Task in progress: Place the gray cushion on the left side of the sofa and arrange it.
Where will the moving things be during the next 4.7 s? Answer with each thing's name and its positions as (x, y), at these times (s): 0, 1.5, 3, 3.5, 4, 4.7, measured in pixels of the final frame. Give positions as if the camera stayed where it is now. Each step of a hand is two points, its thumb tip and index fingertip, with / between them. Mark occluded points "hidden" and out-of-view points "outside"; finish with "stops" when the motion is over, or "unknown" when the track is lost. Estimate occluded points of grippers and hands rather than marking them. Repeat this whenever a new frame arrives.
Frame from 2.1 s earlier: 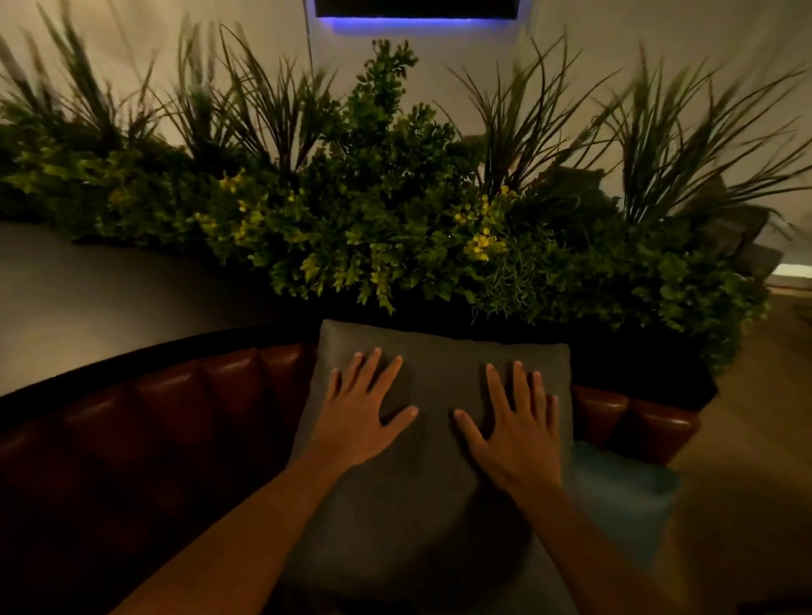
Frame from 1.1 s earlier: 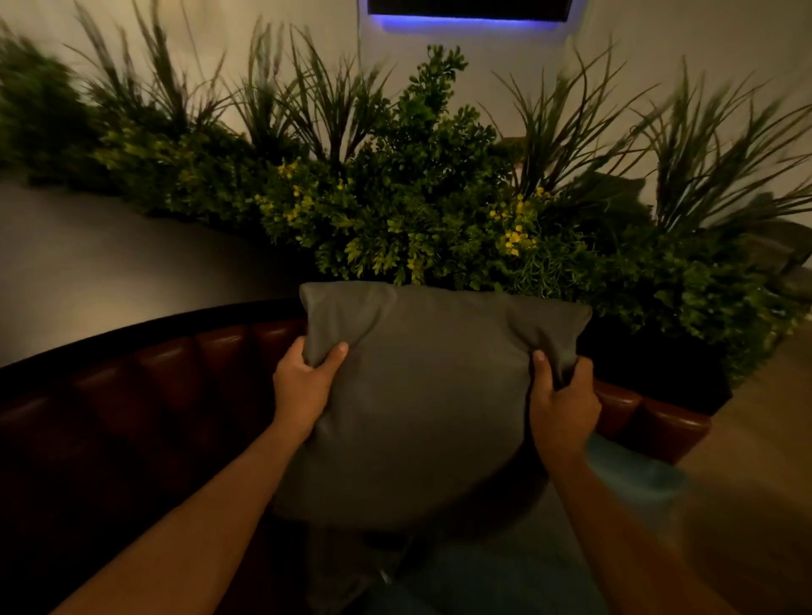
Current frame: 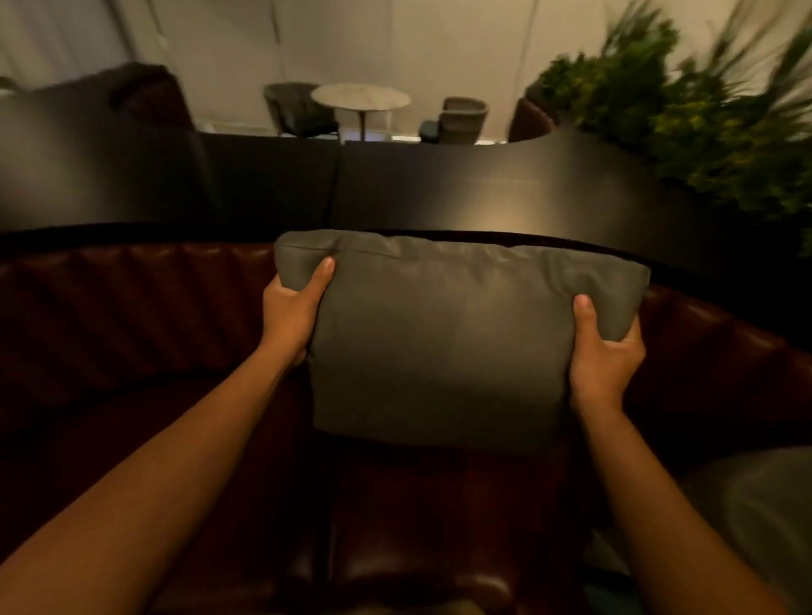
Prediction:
gray cushion: (447, 342) (250, 457) (266, 464) (243, 399) (229, 405) (235, 416)
left hand: (332, 262)/(320, 260) (207, 470)/(197, 424) unknown
right hand: (581, 295)/(602, 291) (222, 449)/(244, 417) (287, 394)/(329, 382) (298, 376)/(322, 375) (275, 376)/(319, 369) (201, 417)/(213, 371)

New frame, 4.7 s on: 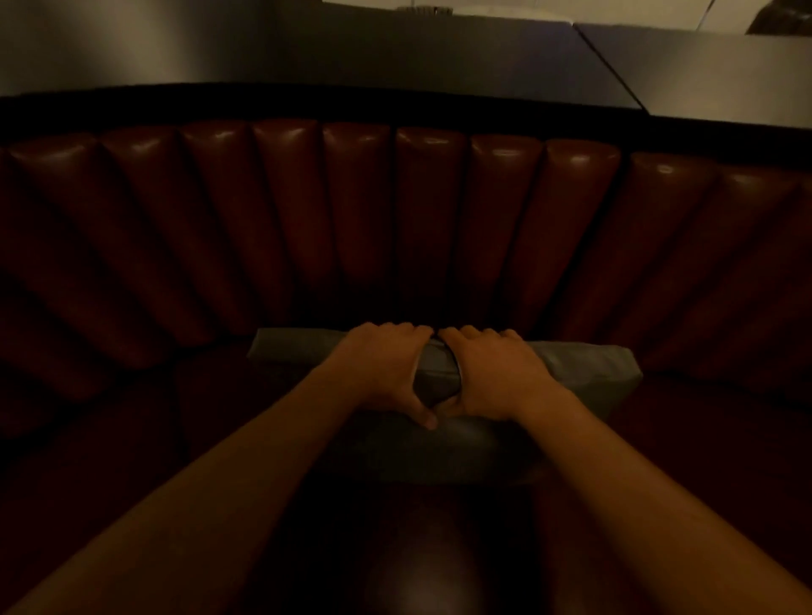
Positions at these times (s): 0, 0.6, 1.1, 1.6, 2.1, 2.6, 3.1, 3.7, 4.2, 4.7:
gray cushion: (438, 406) (431, 405) (426, 417) (441, 412) (450, 383) (432, 406) (420, 418) (422, 426) (432, 410) (414, 365)
left hand: (439, 424)/(433, 333) (354, 388)/(354, 350) (334, 389)/(328, 365) (452, 422)/(463, 327) (474, 357)/(457, 333) (367, 417)/(334, 342) (401, 404)/(399, 283) (357, 380)/(369, 331) (344, 367)/(346, 321) (319, 363)/(327, 294)
right hand: (426, 411)/(434, 337) (491, 392)/(515, 357) (489, 398)/(512, 377) (500, 382)/(515, 331) (602, 339)/(654, 273) (450, 393)/(457, 308) (444, 411)/(442, 293) (415, 379)/(428, 324) (496, 380)/(507, 329) (476, 367)/(471, 278)

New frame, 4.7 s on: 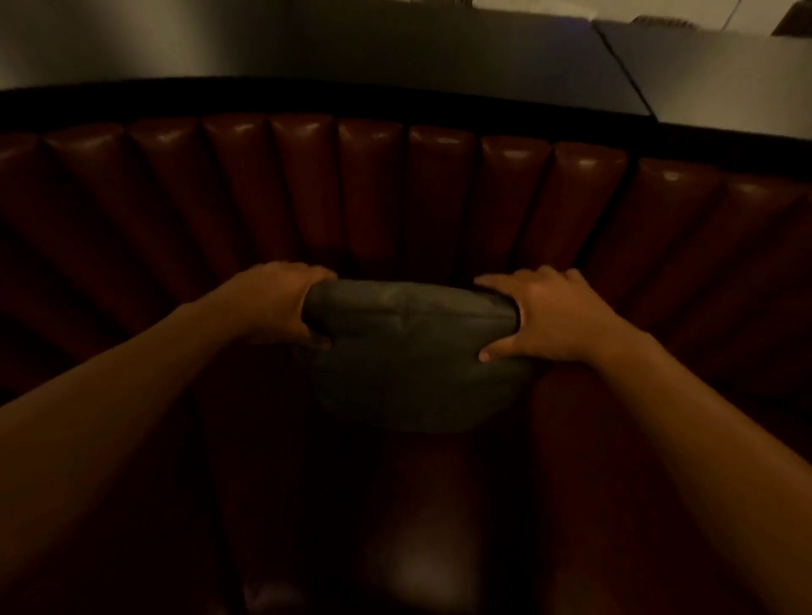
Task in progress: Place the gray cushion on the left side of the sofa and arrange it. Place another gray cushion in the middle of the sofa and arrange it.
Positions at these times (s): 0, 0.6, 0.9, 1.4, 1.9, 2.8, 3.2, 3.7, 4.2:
gray cushion: (416, 355) (316, 328) (218, 315) (174, 303) (170, 281) (199, 282) (239, 286) stops
left hand: (328, 349)/(338, 285) (222, 313)/(222, 266) (115, 302)/(118, 254) (86, 285)/(93, 246) (116, 276)/(92, 204) (177, 322)/(160, 230) (180, 237)/(148, 144) (729, 309)/(713, 168) unknown
right hand: (474, 360)/(475, 276) (375, 303)/(362, 244) (276, 287)/(264, 231) (218, 263)/(214, 226) (207, 297)/(172, 201) (225, 310)/(213, 219) (215, 235)/(226, 132) outside unknown

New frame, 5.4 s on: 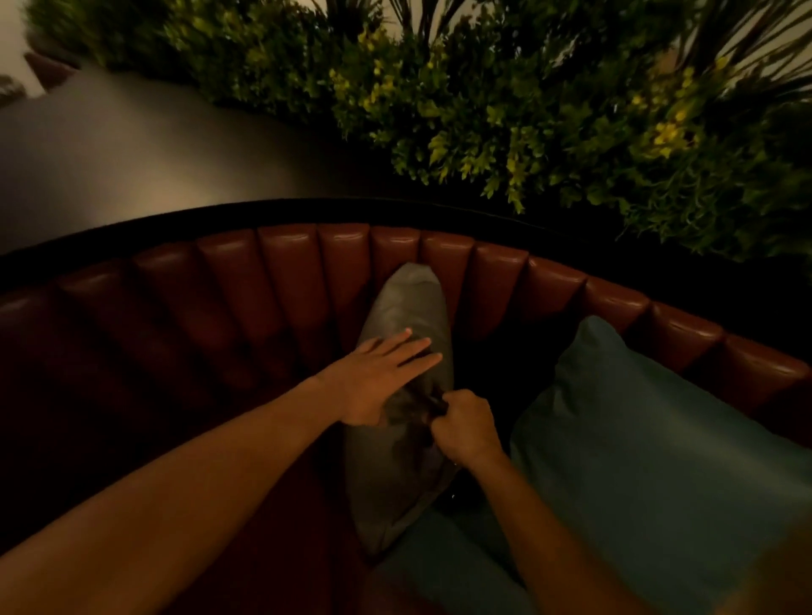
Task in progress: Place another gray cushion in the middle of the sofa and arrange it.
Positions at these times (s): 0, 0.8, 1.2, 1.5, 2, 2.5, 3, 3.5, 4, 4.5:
gray cushion: (400, 412) (201, 488) outside outside outside outside outside outside outside outside
left hand: (384, 415)/(437, 354) (124, 404)/(93, 433) outside outside unknown
right hand: (430, 417)/(429, 421) (161, 373)/(190, 311) (40, 533)/(77, 402) outside unknown

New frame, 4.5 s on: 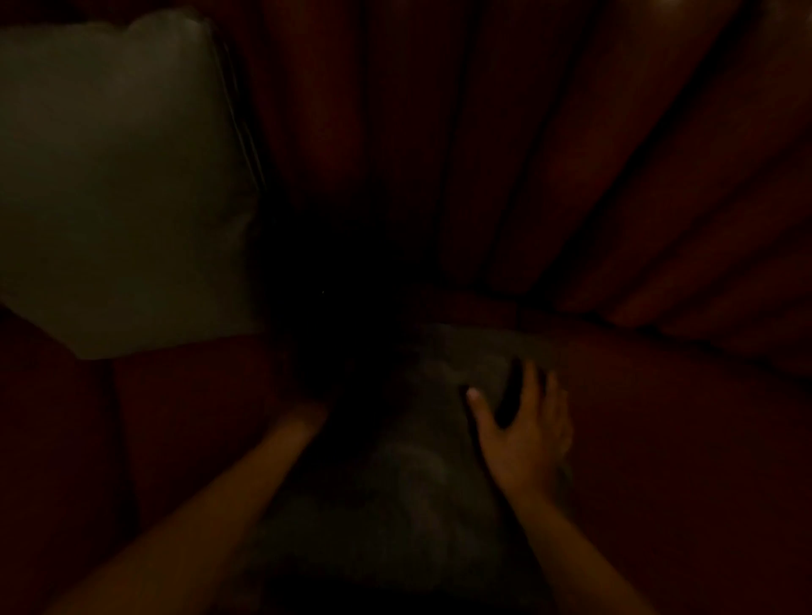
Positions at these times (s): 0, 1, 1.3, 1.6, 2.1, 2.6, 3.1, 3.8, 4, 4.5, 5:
gray cushion: (412, 457) (431, 371) (414, 378) (418, 394) (415, 405) (412, 408) (409, 407) (419, 396) (418, 389) (414, 380) (419, 250)
left hand: (334, 389)/(316, 388) (248, 304)/(205, 237) (225, 315)/(200, 252) (381, 410)/(390, 246) (325, 416)/(348, 290) (303, 378)/(304, 323) (189, 342)/(214, 325) (206, 279)/(196, 291) (188, 253)/(175, 273) (414, 387)/(403, 227) (310, 292)/(295, 225)
right hand: (477, 389)/(534, 363) (706, 353)/(698, 342) (486, 276)/(556, 156) (408, 413)/(438, 256) (474, 414)/(479, 287) (481, 403)/(497, 313) (623, 371)/(623, 341) (675, 279)/(655, 313) (699, 259)/(670, 319) (675, 320)/(641, 315) outside

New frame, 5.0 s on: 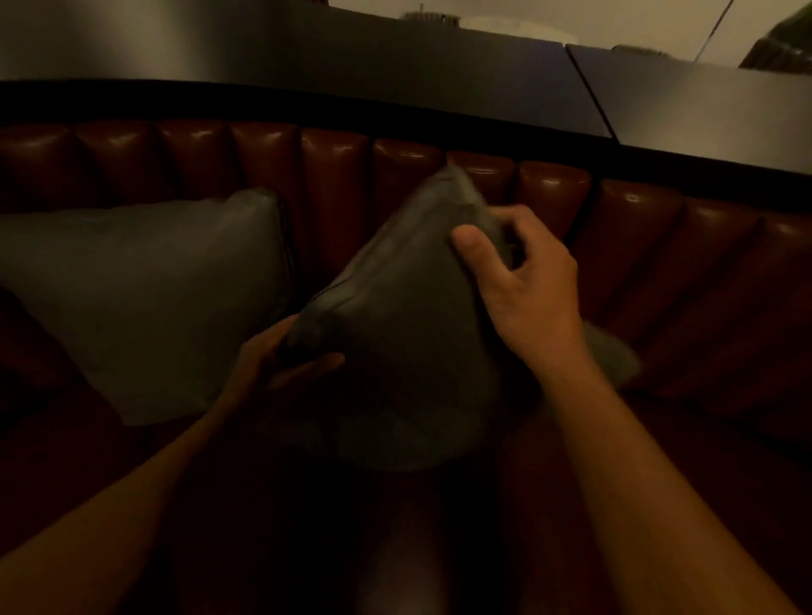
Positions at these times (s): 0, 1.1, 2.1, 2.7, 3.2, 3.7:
gray cushion: (412, 342) (410, 400) (435, 408) (446, 381) (440, 363) (413, 313)
left hand: (349, 365)/(339, 326) (315, 334)/(317, 331) (343, 331)/(326, 305) (332, 313)/(319, 313) (359, 326)/(335, 316) (332, 279)/(318, 278)
right hand: (464, 226)/(470, 220) (443, 372)/(466, 337) (570, 308)/(600, 279) (585, 312)/(578, 319) (549, 307)/(565, 301) (508, 266)/(537, 263)

